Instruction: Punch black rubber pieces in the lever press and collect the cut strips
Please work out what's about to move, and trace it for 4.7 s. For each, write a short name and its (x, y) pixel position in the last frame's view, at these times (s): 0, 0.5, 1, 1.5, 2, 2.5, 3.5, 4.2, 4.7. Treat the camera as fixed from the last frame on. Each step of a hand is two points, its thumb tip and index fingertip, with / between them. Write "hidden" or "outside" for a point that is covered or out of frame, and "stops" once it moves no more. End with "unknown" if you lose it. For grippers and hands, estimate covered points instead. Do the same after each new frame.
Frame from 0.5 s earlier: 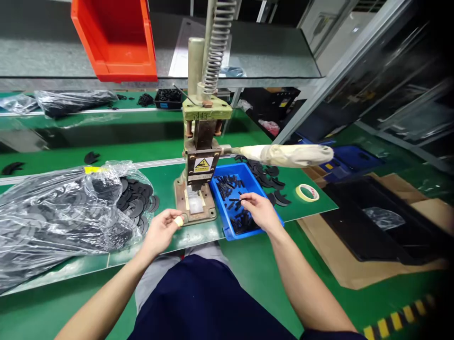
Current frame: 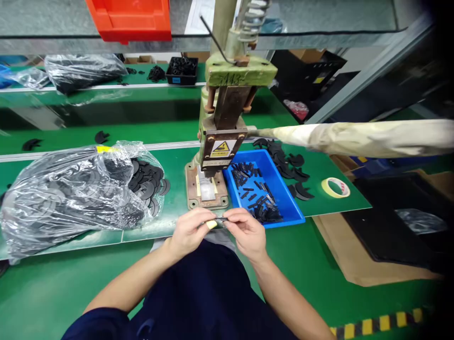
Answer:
tape-wrapped press lever: (355, 138) (355, 138) (355, 138) (355, 138) (355, 138) (333, 159) (264, 186) stops
small black strip: (221, 219) (215, 224) (214, 219) (198, 178) (203, 179) (205, 178) hidden hidden hidden
curved black rubber piece: hidden hidden hidden hidden hidden hidden (147, 189) (175, 188) (187, 182)
left hand: (214, 223)/(218, 219) (201, 228)/(210, 225) (201, 221)/(208, 219) (195, 180)/(198, 182) (198, 183)/(203, 183) (196, 185)/(204, 183) (150, 194)/(147, 194) (168, 191)/(177, 185) (190, 185)/(185, 177)
right hand: (226, 223)/(228, 220) (219, 228)/(224, 225) (218, 223)/(222, 215) (241, 213)/(242, 205) (262, 195)/(264, 188) (422, 202)/(328, 177) (279, 232)/(264, 224) (278, 229)/(266, 222) (273, 232)/(265, 222)

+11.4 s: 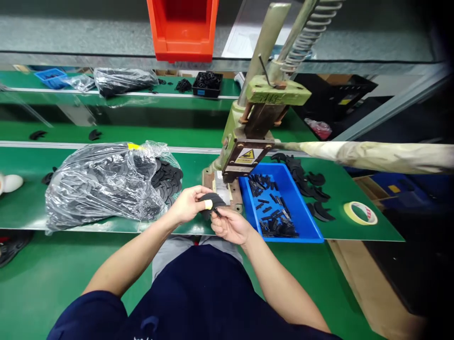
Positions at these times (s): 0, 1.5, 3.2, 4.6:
curved black rubber piece: (212, 200) (208, 203) (126, 133) (126, 133)
small black strip: hidden hidden (264, 192) (227, 234)
left hand: (215, 205)/(214, 196) (191, 207)/(201, 205) (152, 124)/(140, 120) (212, 234)/(220, 232)
right hand: (216, 209)/(211, 217) (257, 196)/(257, 194) (260, 194)/(263, 196) (225, 235)/(226, 234)

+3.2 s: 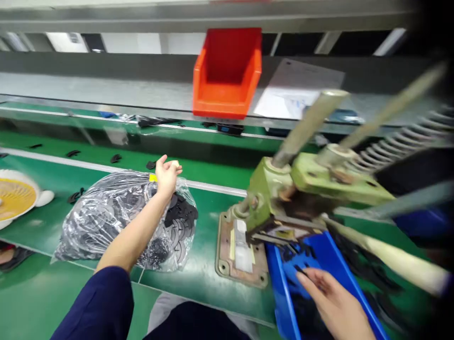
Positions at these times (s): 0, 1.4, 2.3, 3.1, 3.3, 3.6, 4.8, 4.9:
tape-wrapped press lever: (390, 257) (390, 257) (390, 257) (390, 257) (390, 257) (390, 257) outside outside
small black strip: (301, 270) (250, 333) (244, 321) (247, 321) (255, 329) (252, 300) (245, 242) (245, 242)
left hand: (177, 164)/(167, 158) (228, 325)/(241, 329) (224, 318)/(235, 321) (234, 314)/(250, 314) (243, 327)/(261, 331) (242, 291)/(249, 292) (240, 251)/(243, 244) (240, 251)/(243, 244)
right hand: (296, 273)/(299, 274) (246, 333)/(247, 331) (236, 323)/(238, 318) (253, 327)/(242, 324) (261, 331)/(245, 321) (262, 307)/(250, 305) unknown

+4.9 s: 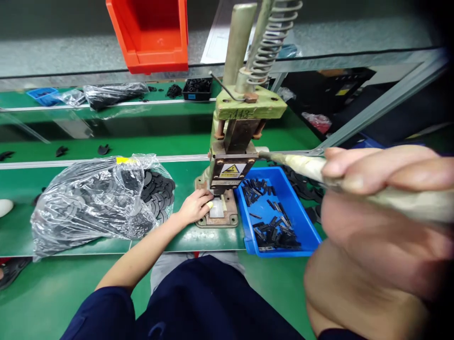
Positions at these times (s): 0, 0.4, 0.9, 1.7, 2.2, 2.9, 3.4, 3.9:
tape-wrapped press lever: (336, 190) (276, 212) stops
curved black rubber piece: hidden hidden hidden (175, 191) (178, 193) (183, 204) (189, 217) (213, 200)
left hand: (211, 204)/(214, 198) (211, 204)/(215, 200) (171, 188)/(171, 186) (177, 196)/(178, 196) (177, 195)/(175, 192) (187, 252)/(190, 235) (187, 222)/(184, 221) (210, 198)/(203, 195)

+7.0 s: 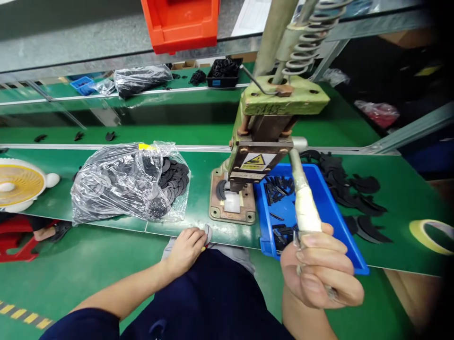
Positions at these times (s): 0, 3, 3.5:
tape-wrapped press lever: (308, 212) (320, 211) (440, 178)
curved black rubber piece: (221, 190) (223, 195) (207, 196)
left hand: (204, 245)/(209, 234) (228, 191)/(220, 185) (217, 197)/(212, 189)
right hand: (307, 269)/(311, 280) (332, 281)/(332, 285) (337, 218)/outside

